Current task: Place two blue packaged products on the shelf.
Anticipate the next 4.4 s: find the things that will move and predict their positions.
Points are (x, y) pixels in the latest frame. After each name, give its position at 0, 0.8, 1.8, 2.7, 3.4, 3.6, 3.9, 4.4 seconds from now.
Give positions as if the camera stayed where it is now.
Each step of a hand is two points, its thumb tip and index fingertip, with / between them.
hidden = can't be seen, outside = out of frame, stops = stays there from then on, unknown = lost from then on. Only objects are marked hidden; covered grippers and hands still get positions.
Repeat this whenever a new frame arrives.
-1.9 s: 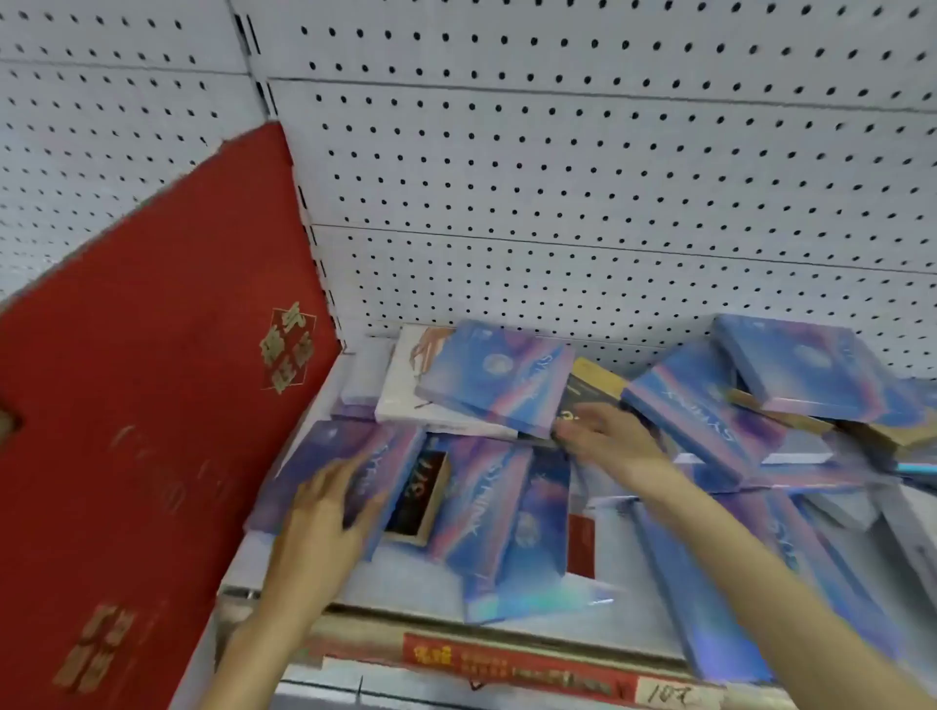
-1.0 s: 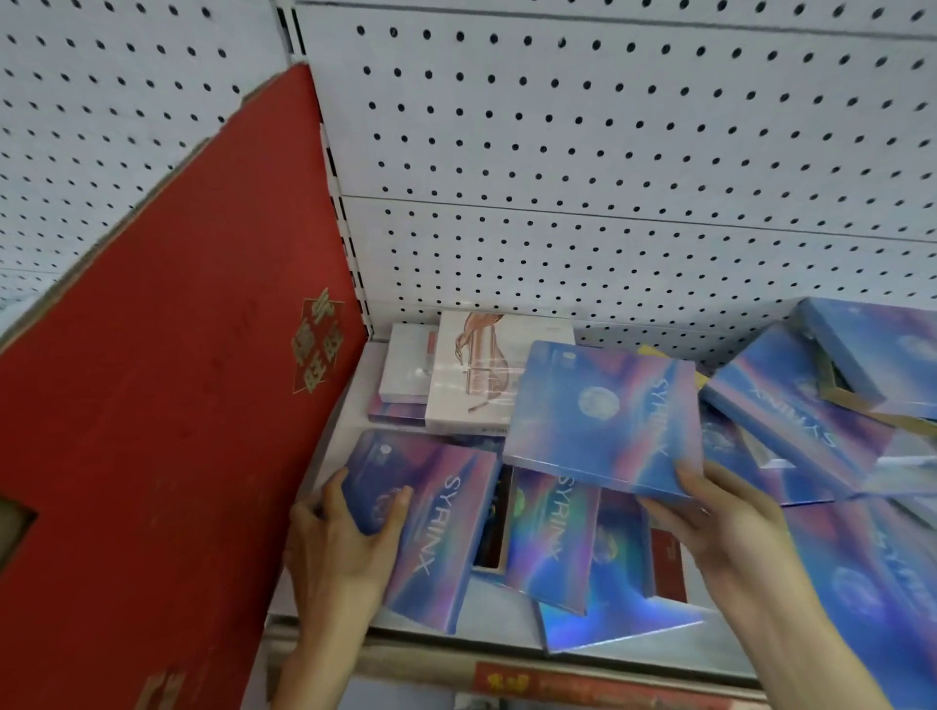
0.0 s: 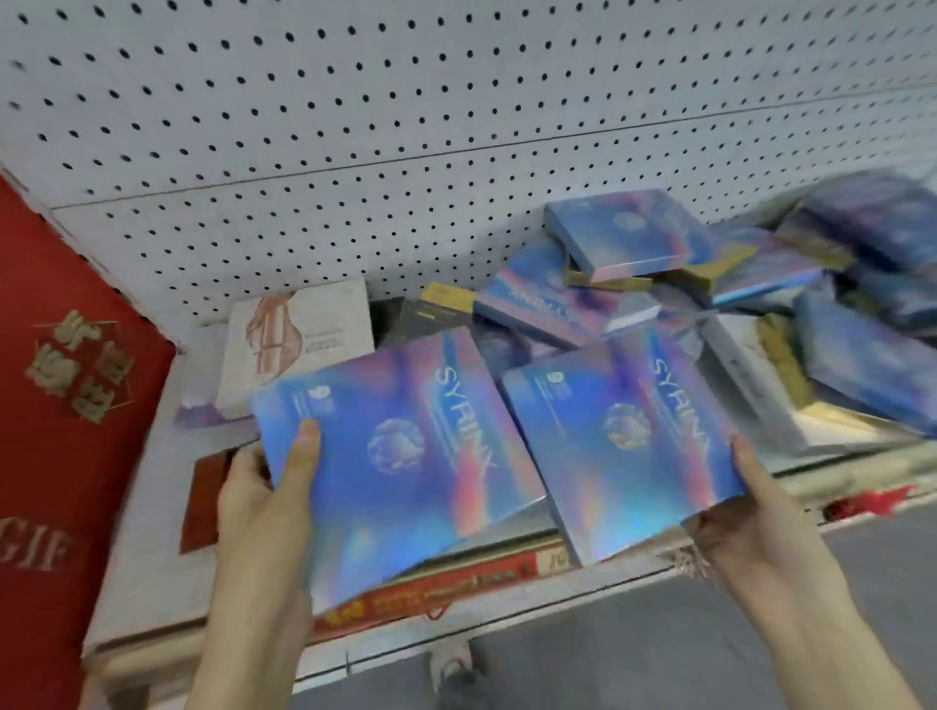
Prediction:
blue holographic SYRINX box: (395, 454) outside outside outside outside outside outside outside
blue holographic SYRINX box: (627, 436) outside outside outside outside outside outside outside
left hand: (303, 425)/(317, 432) outside outside outside outside outside outside outside
right hand: (728, 437)/(689, 415) outside outside outside outside outside outside outside

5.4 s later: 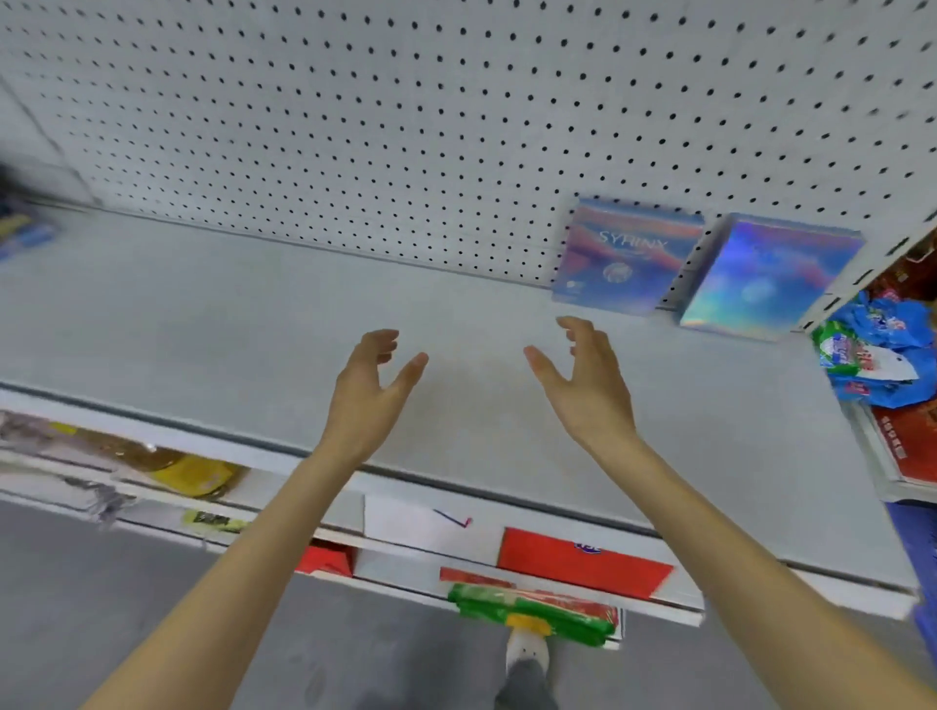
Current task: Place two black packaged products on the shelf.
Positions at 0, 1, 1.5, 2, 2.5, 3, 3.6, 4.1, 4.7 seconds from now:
left hand: (420, 354)/(399, 333) outside outside outside outside outside outside outside outside
right hand: (530, 346)/(557, 319) outside outside outside outside outside outside outside outside

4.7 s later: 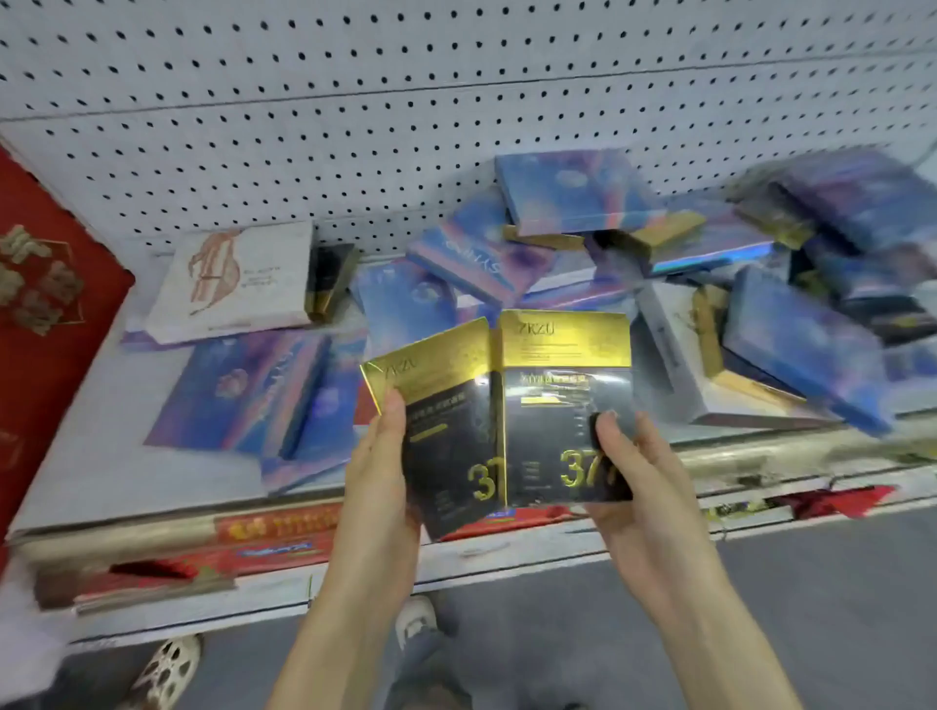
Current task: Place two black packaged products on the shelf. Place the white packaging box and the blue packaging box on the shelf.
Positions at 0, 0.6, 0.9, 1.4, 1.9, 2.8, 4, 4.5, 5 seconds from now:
black and gold 377 box: (436, 427) outside outside outside outside outside outside outside outside
black and gold 377 box: (567, 407) outside outside outside outside outside outside outside outside
left hand: (398, 388)/(447, 387) outside outside outside outside outside outside outside outside
right hand: (596, 427)/(584, 409) outside outside outside outside outside outside outside outside

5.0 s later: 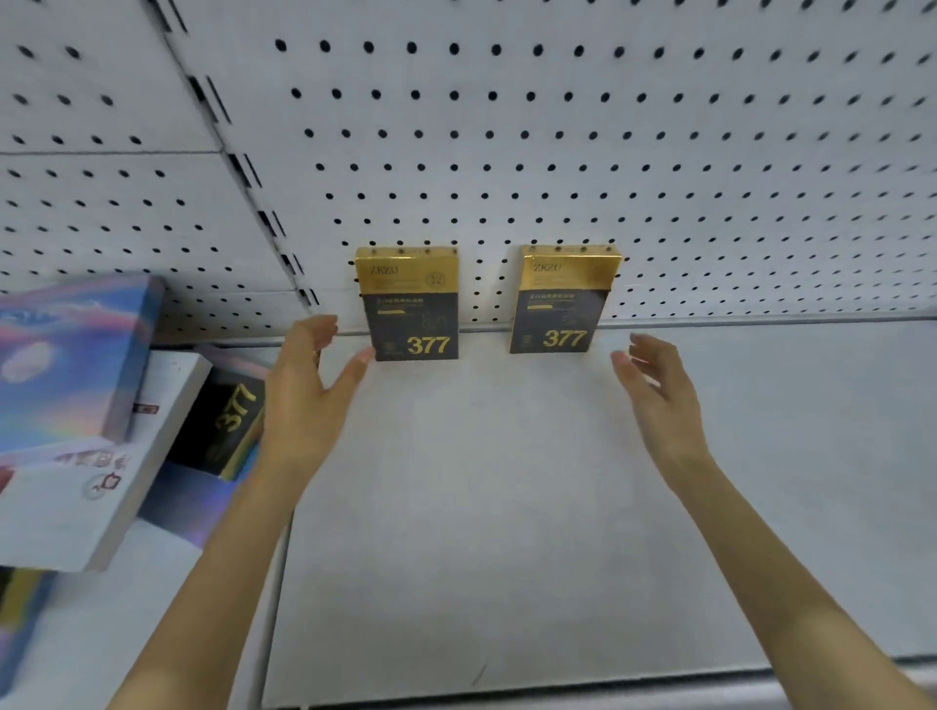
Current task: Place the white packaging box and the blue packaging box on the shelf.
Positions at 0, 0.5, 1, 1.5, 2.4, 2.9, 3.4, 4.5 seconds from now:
left hand: (368, 350)/(337, 322) outside outside unknown
right hand: (616, 354)/(627, 337) outside/(420, 665) outside outside outside outside outside unknown

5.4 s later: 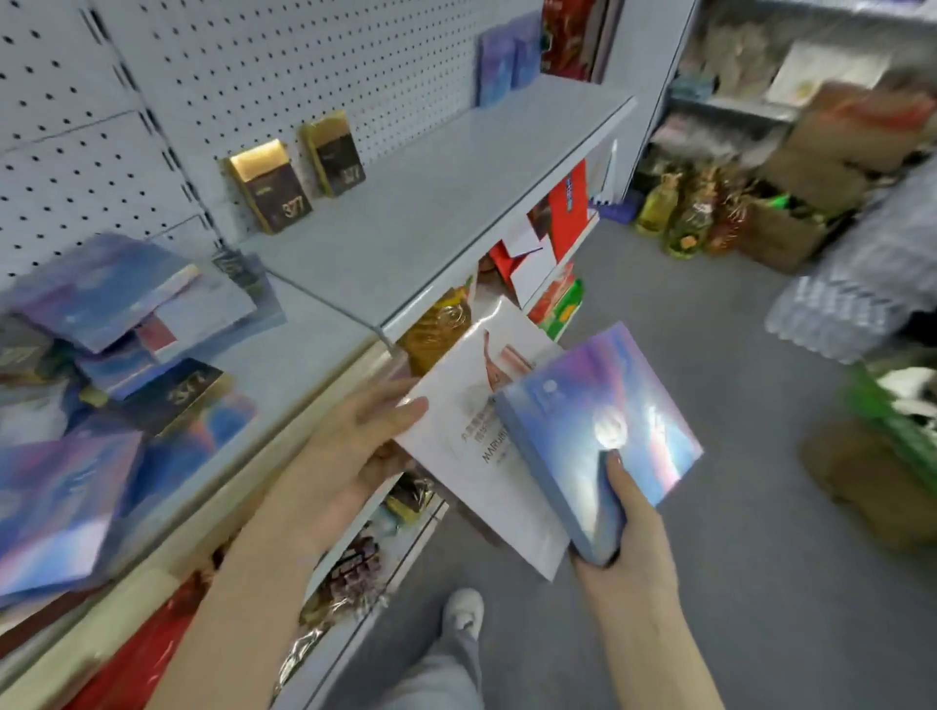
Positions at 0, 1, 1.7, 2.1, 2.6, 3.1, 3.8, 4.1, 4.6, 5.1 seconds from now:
blue holographic SYRINX box: (600, 436) (667, 157) (616, 81) (524, 77) (487, 90) (486, 93) (485, 90) (482, 91) (481, 92) (496, 75)
white MARUBI box: (480, 432) (595, 179) (551, 89) (536, 84) (531, 88) (536, 79) (537, 74) (538, 73) (538, 77) (504, 77)
left hand: (423, 416)/(434, 386) (600, 159)/(589, 171) (539, 80)/(543, 87) (522, 90)/(515, 109) (512, 106)/(506, 118) (516, 105)/(511, 117) (516, 107)/(510, 121) (516, 108)/(508, 123) (518, 111)/(508, 131) (482, 99)/(473, 112)
right hand: (600, 455)/(581, 433) (683, 162)/(667, 169) (626, 92)/(622, 92) (537, 82)/(532, 76) (505, 87)/(506, 80) (501, 89)/(498, 77) (498, 85)/(495, 78) (497, 85)/(494, 80) (498, 84)/(495, 82) (503, 94)/(505, 81)

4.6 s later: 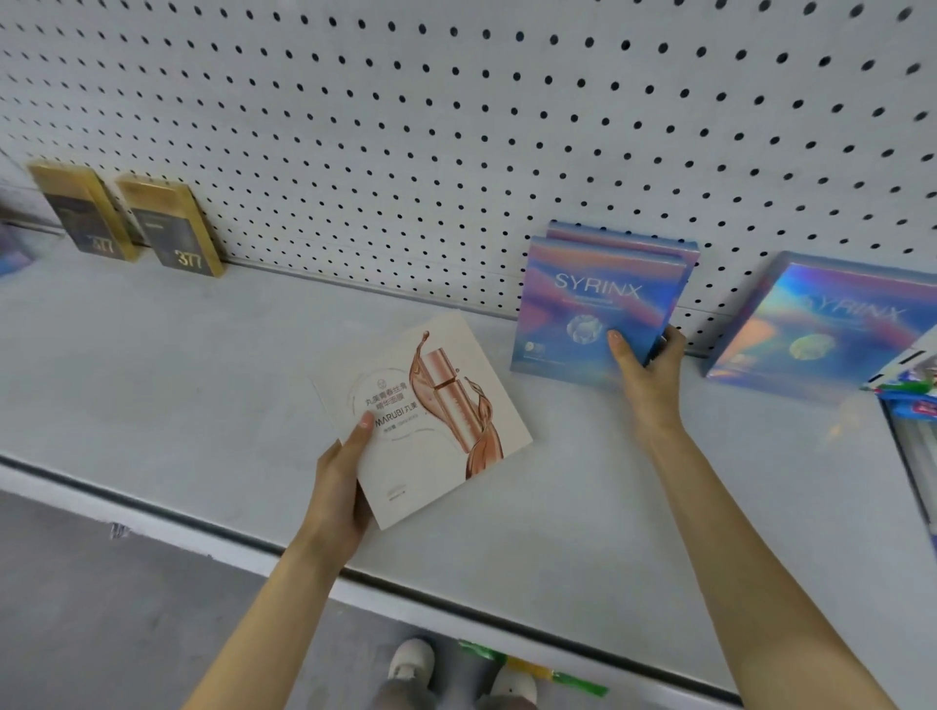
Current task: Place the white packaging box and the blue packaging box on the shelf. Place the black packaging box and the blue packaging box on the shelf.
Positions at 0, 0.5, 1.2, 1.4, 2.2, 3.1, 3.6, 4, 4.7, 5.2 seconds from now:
white MARUBI box: (422, 416) (415, 347) (445, 277) stops
left hand: (377, 414)/(399, 415) (380, 333)/(391, 334) (400, 266)/(404, 260) (398, 267)/(398, 267) outside outside outside outside outside outside
right hand: (610, 335)/(647, 326) (502, 361)/(515, 346) (468, 309)/(499, 319) (467, 312)/(491, 328) (38, 628)/(77, 570) outside outside outside outside outside

